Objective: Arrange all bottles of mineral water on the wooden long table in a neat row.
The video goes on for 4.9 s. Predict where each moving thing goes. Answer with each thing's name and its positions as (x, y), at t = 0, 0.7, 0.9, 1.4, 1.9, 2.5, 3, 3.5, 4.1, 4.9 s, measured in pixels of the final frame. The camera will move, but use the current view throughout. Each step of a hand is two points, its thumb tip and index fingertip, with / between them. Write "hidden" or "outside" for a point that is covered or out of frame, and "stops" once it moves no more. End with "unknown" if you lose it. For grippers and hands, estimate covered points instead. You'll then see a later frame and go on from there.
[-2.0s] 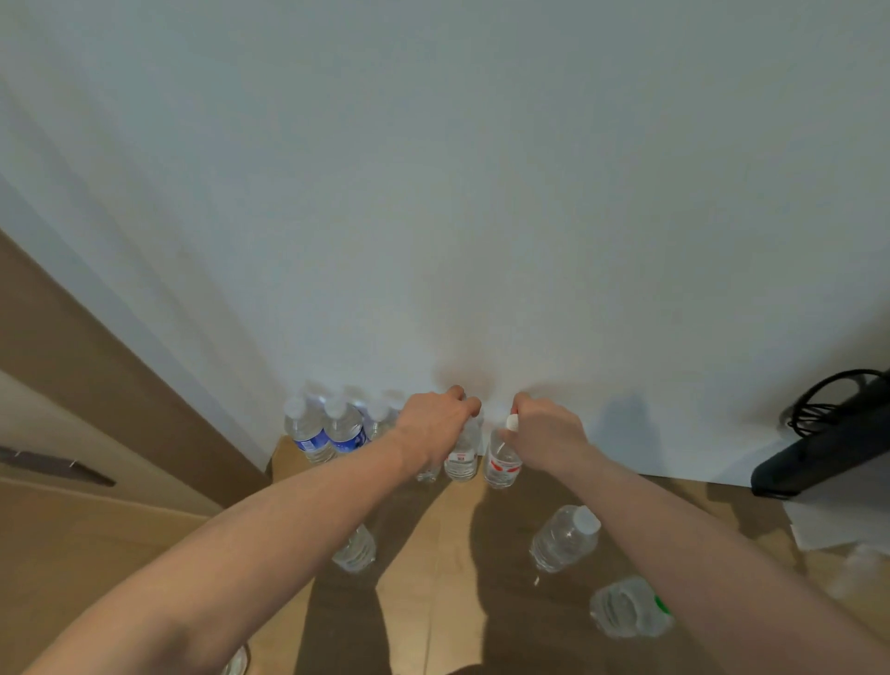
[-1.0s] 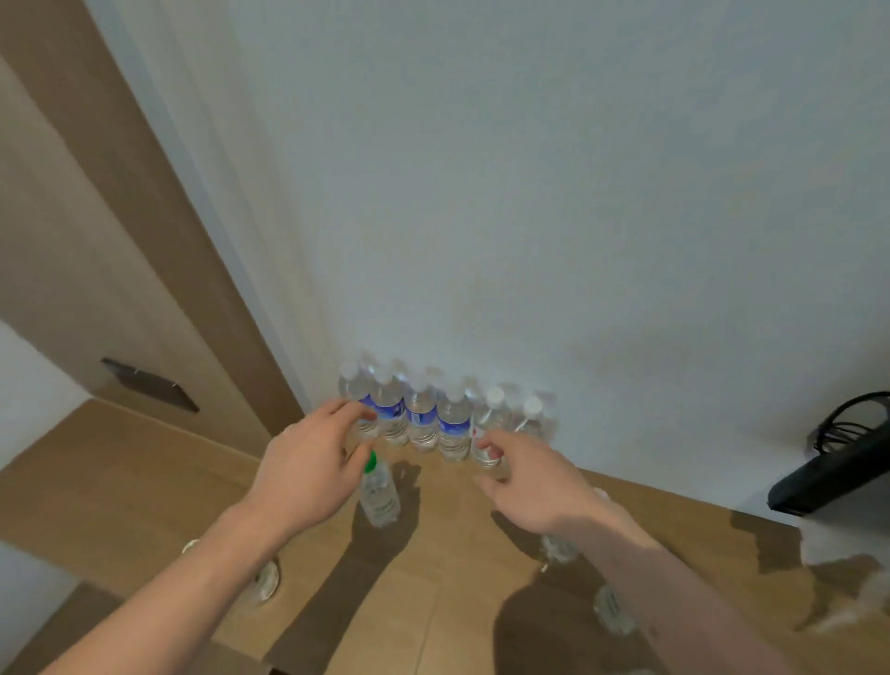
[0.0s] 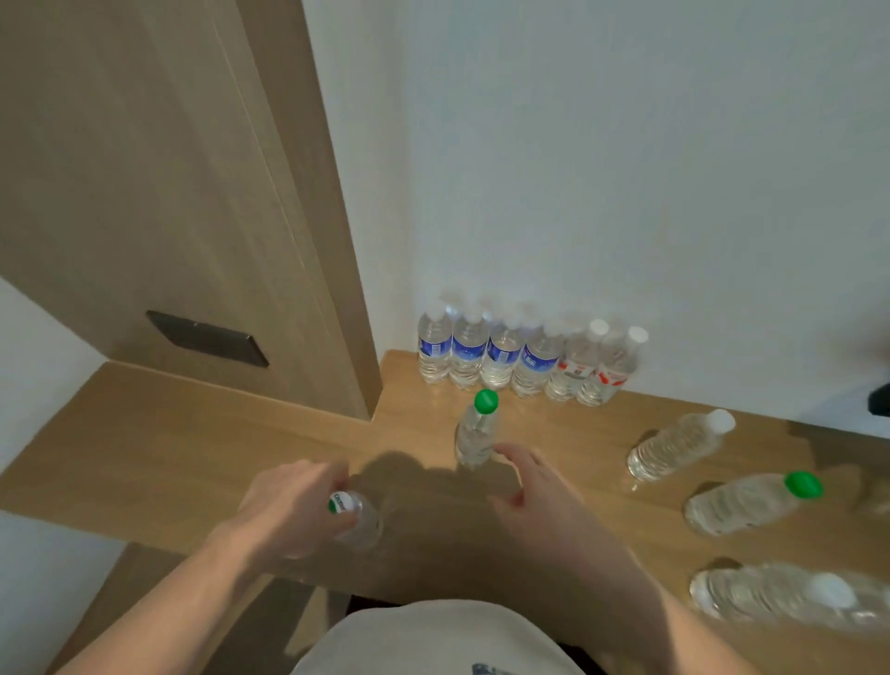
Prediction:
clear bottle with green-and-white cap: (355, 519) (410, 416) (415, 403) (407, 414) (422, 387) (428, 380) (427, 378) (423, 374) (418, 369) (418, 369)
clear bottle with white cap: (677, 447) (677, 447) (671, 450) (663, 453) (524, 395) (461, 378) (458, 378) (457, 361) stops
clear bottle with green cap: (477, 430) (477, 430) (477, 430) (477, 430) (477, 430) (477, 430) (477, 430) (477, 430) (477, 430) (502, 432)
clear bottle with green cap: (748, 502) (748, 502) (748, 502) (748, 502) (748, 502) (748, 502) (748, 502) (748, 502) (748, 502) (690, 476)
left hand: (365, 504)/(348, 484) (424, 392)/(414, 377) (428, 373)/(416, 359) (425, 378)/(416, 362) (435, 355)/(428, 341) (434, 342)/(430, 328) (433, 343)/(429, 332) (458, 360)/(465, 327) (555, 420)/(553, 388) (517, 408)/(516, 385)
right hand: (492, 495)/(491, 442) (702, 439)/(732, 396) (692, 437)/(712, 406) (676, 426)/(674, 422) (539, 373)/(525, 364) (463, 349)/(461, 339) (460, 347)/(457, 336) (560, 444)/(546, 414) (817, 531)/(822, 481) (714, 449)/(693, 437)

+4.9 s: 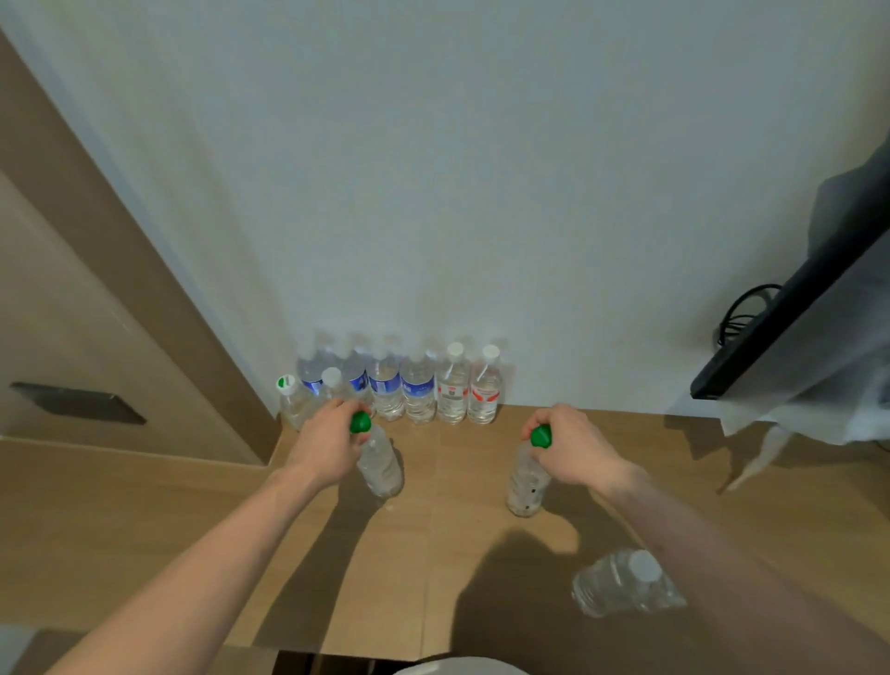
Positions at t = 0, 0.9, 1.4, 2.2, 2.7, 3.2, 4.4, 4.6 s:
clear bottle with green cap: (377, 459) (382, 420) (379, 419) (375, 408) stops
clear bottle with green cap: (530, 476) (410, 423) (406, 422) (411, 413) stops
clear bottle with white cap: (616, 583) (616, 583) (616, 583) (616, 583) (618, 583) (532, 507) (452, 431) (452, 429)
clear bottle with white cap: (667, 593) (667, 593) (667, 593) (667, 593) (702, 588) (671, 545) (484, 424) (481, 422)
left hand: (368, 433)/(367, 412) (362, 390)/(377, 374) (359, 393)/(373, 365) (553, 495)/(569, 463) (652, 589)/(671, 556) (552, 489)/(551, 461) (455, 397)/(454, 378) (453, 395)/(453, 377)
right hand: (541, 447)/(523, 439) (411, 398)/(400, 388) (407, 397)/(400, 377) (655, 485)/(637, 447) (705, 593)/(690, 561) (659, 506)/(660, 490) (484, 401)/(483, 389) (485, 397)/(483, 385)

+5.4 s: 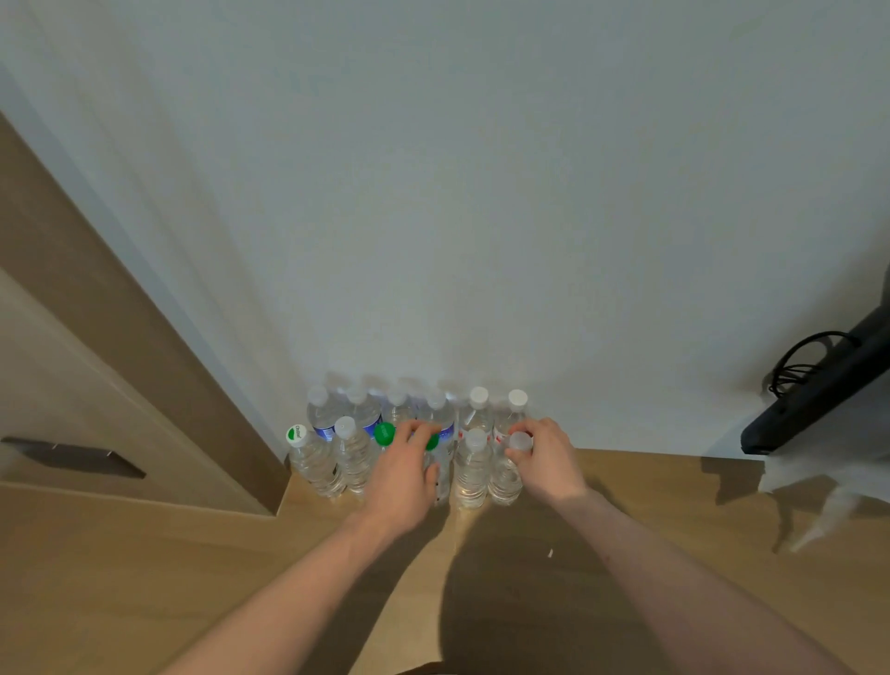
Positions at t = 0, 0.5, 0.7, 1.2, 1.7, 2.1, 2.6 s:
left hand: (435, 459)/(438, 423) (343, 456)/(342, 419) (295, 449)/(295, 418) (303, 443)/(302, 417) (332, 479)/(343, 417) (384, 498)/(408, 431) (422, 517)/(432, 439)
right hand: (508, 445)/(511, 434) (506, 461)/(509, 430) (506, 460)/(504, 433) (519, 464)/(506, 434) (486, 490)/(475, 427) (479, 502)/(476, 427) (482, 504)/(486, 432)

